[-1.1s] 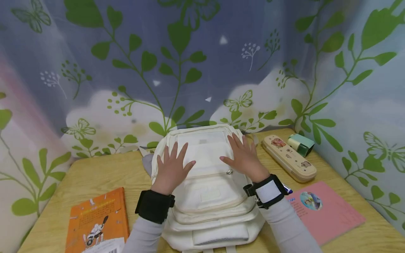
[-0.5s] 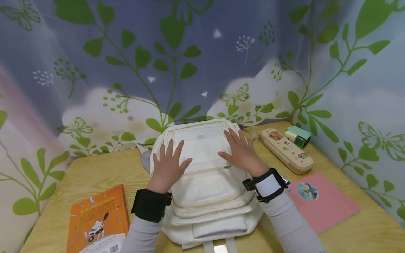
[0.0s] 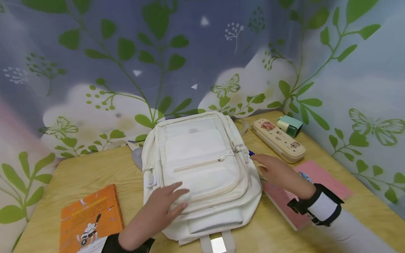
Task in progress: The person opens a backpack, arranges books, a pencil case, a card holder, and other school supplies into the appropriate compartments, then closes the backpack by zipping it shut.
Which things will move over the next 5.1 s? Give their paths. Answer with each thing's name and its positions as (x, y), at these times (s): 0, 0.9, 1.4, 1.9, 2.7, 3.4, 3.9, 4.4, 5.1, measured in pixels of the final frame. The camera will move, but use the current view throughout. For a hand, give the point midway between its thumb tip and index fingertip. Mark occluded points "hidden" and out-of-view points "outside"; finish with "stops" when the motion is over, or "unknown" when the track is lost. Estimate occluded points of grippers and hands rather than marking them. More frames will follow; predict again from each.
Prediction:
left hand: (189, 191) (195, 215) (198, 213) (199, 211) (199, 211) (201, 211) (238, 204) (246, 213) (235, 206)
right hand: (250, 158) (249, 165) (263, 176) (268, 189) (255, 208) (239, 214) (241, 208) (247, 205) (245, 191)

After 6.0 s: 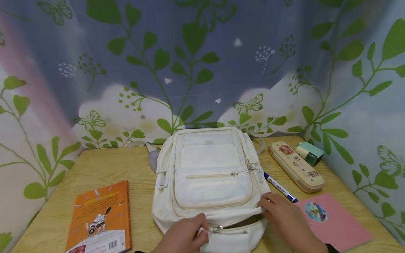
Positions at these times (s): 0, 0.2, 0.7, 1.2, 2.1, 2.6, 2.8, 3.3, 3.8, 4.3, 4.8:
pink book: (327, 222) (327, 222) (327, 222) (327, 222) (327, 222) (327, 222) (327, 222) (327, 222) (327, 222) (327, 222) (315, 223)
left hand: (208, 226) (200, 225) (174, 222) (178, 227) (147, 207) (148, 189) (149, 180) (153, 176) (192, 187) (194, 191) (194, 194)
right hand: (258, 206) (258, 205) (258, 203) (221, 211) (215, 214) (216, 216) (216, 217) (218, 208) (216, 183) (265, 179) (302, 210)

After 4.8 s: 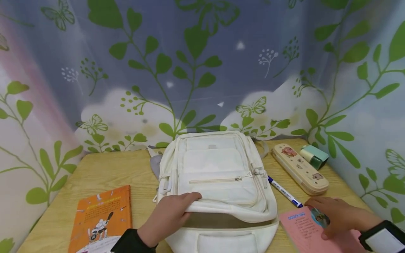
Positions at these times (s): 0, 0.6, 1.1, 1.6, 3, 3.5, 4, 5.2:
pink book: (323, 230) (327, 233) (336, 229) hidden (202, 204) hidden hidden hidden
left hand: (197, 199) (196, 200) (197, 198) (197, 183) (197, 176) (192, 179) (194, 172) (197, 189)
right hand: (308, 215) (311, 216) (324, 209) unknown

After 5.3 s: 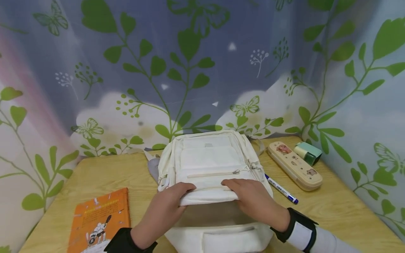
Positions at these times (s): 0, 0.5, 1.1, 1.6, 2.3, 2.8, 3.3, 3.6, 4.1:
orange book: (99, 224) (99, 224) (101, 223) (102, 223) (99, 207) (104, 208) (109, 210) (176, 237) (201, 222)
left hand: (194, 192) (152, 213) (132, 231) (130, 229) (106, 208) unknown
right hand: (228, 188) (227, 186) (229, 186) (229, 186) (229, 186) (227, 176) (223, 166) (220, 162) (219, 161)

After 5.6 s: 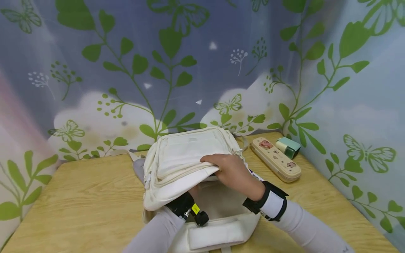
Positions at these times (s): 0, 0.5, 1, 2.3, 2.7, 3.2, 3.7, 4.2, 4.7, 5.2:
right hand: (207, 163) (208, 164) (208, 168) (186, 182) (182, 181) (182, 181) (182, 182) (179, 185) (166, 241) (167, 245)

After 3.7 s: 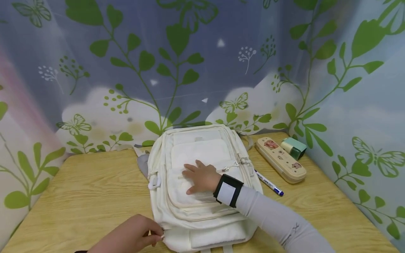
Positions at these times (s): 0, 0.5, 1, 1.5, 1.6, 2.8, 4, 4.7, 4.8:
left hand: (164, 235) (161, 235) (157, 237) (162, 224) (167, 223) (166, 222) (202, 220) (202, 226) (202, 226)
right hand: (186, 179) (183, 182) (170, 237) (171, 241) (169, 241) (229, 215) (267, 199) (257, 171) (256, 168)

